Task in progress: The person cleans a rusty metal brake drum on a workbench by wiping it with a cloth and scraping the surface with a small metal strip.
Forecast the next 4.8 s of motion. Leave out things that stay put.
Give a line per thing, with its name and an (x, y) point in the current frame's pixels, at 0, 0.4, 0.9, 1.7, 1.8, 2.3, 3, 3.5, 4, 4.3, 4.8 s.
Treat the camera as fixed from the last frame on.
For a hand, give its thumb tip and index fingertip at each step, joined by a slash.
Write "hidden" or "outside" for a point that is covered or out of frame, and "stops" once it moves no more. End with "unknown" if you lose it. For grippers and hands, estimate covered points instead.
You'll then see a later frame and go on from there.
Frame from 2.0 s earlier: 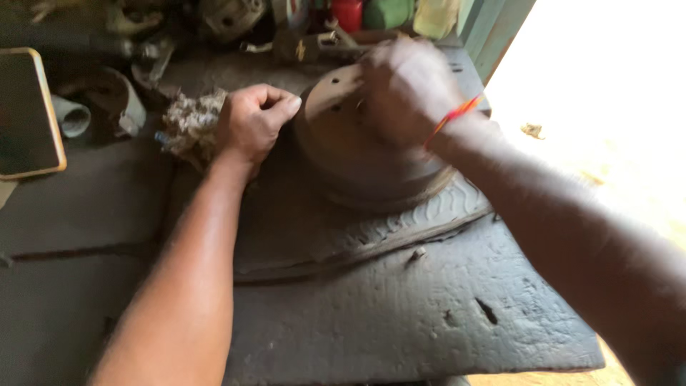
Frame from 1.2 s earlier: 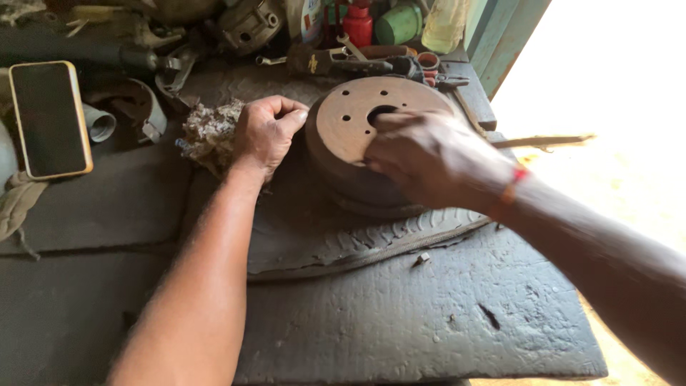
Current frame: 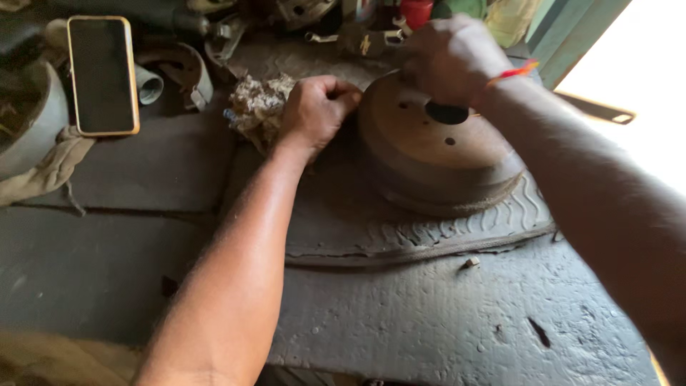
dirty frayed brown cloth: (258, 107) (258, 107) (271, 113) (523, 164) (503, 146) (415, 101) (555, 180) (393, 145) (524, 75) (577, 146) (431, 74)
flat dark metal strip: (525, 88) (597, 195) (600, 164) (581, 196) (581, 199) (583, 199) (580, 197) (581, 199) (582, 201) (582, 198) (572, 198)
left hand: (358, 97)/(357, 95) (356, 95)/(355, 96) (323, 124)/(318, 73) (550, 133)/(551, 112) (526, 117)/(524, 109) (421, 64)/(403, 86) (584, 135)/(565, 131) (380, 120)/(407, 117) (532, 84)/(529, 87) (550, 172)/(559, 177) (425, 37)/(442, 20)
right hand: (400, 89)/(414, 70) (452, 158)/(456, 161) (546, 76)/(540, 72) (529, 87)/(528, 87) (528, 85)/(527, 85) (528, 89)/(526, 87) (526, 81)/(526, 86) (526, 94)/(525, 92) (525, 89)/(525, 92) (524, 96)/(522, 97) (516, 102)/(514, 98)

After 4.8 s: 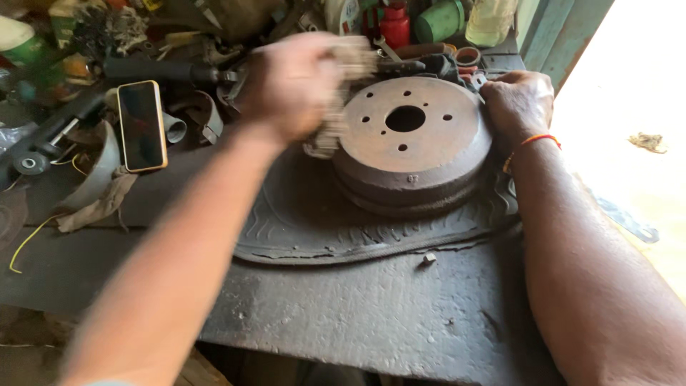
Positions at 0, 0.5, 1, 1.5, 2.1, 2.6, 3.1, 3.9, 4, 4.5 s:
dirty frayed brown cloth: (338, 91) (439, 96) (365, 134) (476, 146) (390, 110) (404, 141) (338, 130) (338, 130) stops
flat dark metal strip: (572, 178) (581, 178) (577, 178) (581, 178) (582, 179) (570, 173) (568, 172) (589, 171) (583, 194) (553, 224)
left hand: (328, 65)/(346, 47) (433, 83)/(446, 77) (358, 127)/(358, 134) (476, 135)/(480, 132) (384, 71)/(392, 73) (406, 146)/(409, 150) (329, 103)/(332, 113) (332, 105)/(325, 118) stops
right hand: (491, 89)/(494, 86) (493, 86)/(496, 83) (491, 86)/(494, 82) (491, 84)/(497, 83) (487, 87)/(494, 84) (485, 83)/(490, 81) (487, 87)/(485, 81) (477, 117)/(473, 115) (470, 130)/(461, 126) (455, 151)/(445, 142)

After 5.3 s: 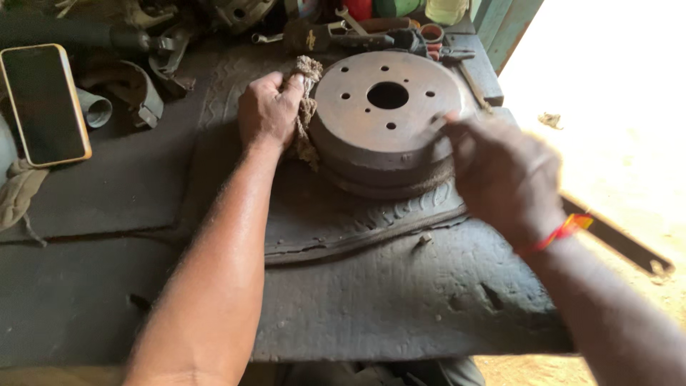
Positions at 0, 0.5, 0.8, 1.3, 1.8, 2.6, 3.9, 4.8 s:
flat dark metal strip: (561, 204) (572, 193) (564, 196) (573, 188) (556, 196) (574, 183) (579, 198) (575, 111)
right hand: (446, 134)/(438, 127) (463, 122)/(456, 113) (447, 134)/(449, 129) (465, 117)/(456, 112) (450, 130)/(438, 121) (472, 109)/(460, 107) (495, 121)/(503, 103) (477, 79)/(462, 78)

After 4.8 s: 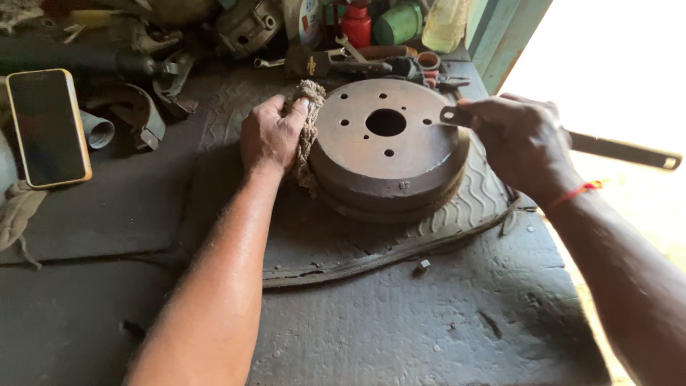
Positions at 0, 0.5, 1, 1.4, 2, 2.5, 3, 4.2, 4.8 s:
dirty frayed brown cloth: (308, 131) (306, 128) (313, 121) (311, 117) (311, 122) (314, 124) (313, 125) stops
flat dark metal strip: (568, 139) (572, 187) (536, 206) (520, 200) (481, 146) (433, 129) (422, 125) (417, 135) (410, 128)
left hand: (304, 100)/(291, 114) (301, 95)/(290, 109) (306, 93)/(301, 100) (306, 86)/(301, 102) (303, 90)/(300, 105) (309, 90)/(298, 102) (307, 93)/(301, 103) (301, 94)/(295, 95) (302, 94)/(297, 94)
right hand: (472, 106)/(458, 105) (472, 134)/(467, 135) (438, 162)/(428, 144) (413, 158)/(397, 146) (416, 159)/(404, 150) (382, 157)/(376, 155) (363, 156)/(357, 153) (367, 154)/(354, 146) (331, 136)/(320, 129)

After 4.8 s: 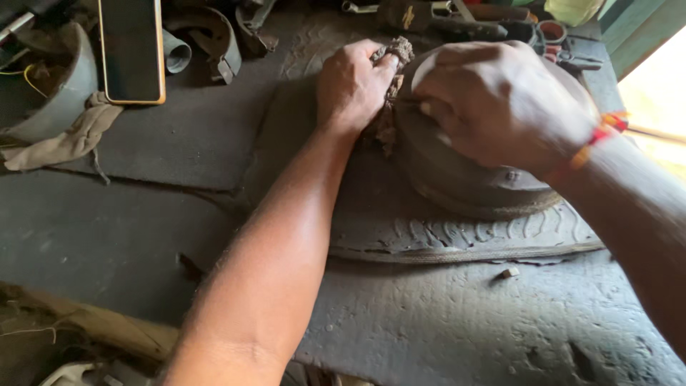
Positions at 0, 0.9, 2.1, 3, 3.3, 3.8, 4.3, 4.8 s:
flat dark metal strip: (547, 120) (569, 140) (564, 134) (556, 107) (562, 118) (565, 154) (568, 166) (583, 164)
right hand: (435, 112)/(423, 102) (490, 156)/(484, 150) (482, 132)/(485, 131) (464, 89)/(469, 88) (468, 110)/(475, 103) (479, 137)/(481, 139) (482, 161)/(483, 160) (504, 165)/(496, 155)

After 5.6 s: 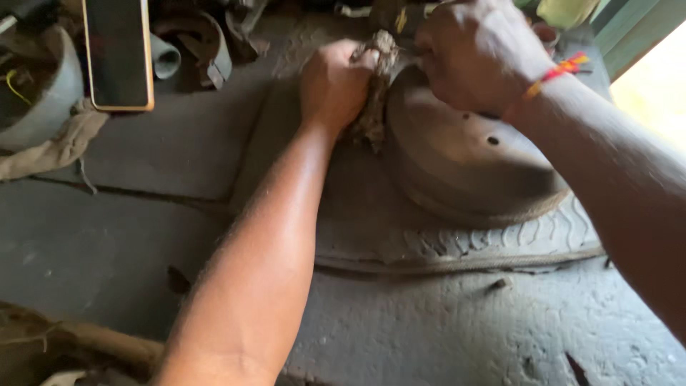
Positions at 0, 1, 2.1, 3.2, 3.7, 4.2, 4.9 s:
flat dark metal strip: (520, 80) (654, 177) outside (631, 110) (659, 140) (609, 54) (631, 115)
left hand: (374, 52)/(366, 61) (380, 59)/(369, 53) (384, 58)/(375, 52) (381, 60)/(374, 56) (380, 54)/(371, 48) (379, 57)/(371, 51) (378, 65)/(371, 60)
right hand: (422, 57)/(430, 52) (566, 136)/(555, 135) (624, 170)/(594, 147) (544, 105)/(525, 94) (582, 119)/(565, 104) (525, 62)/(521, 49) (563, 96)/(551, 85)

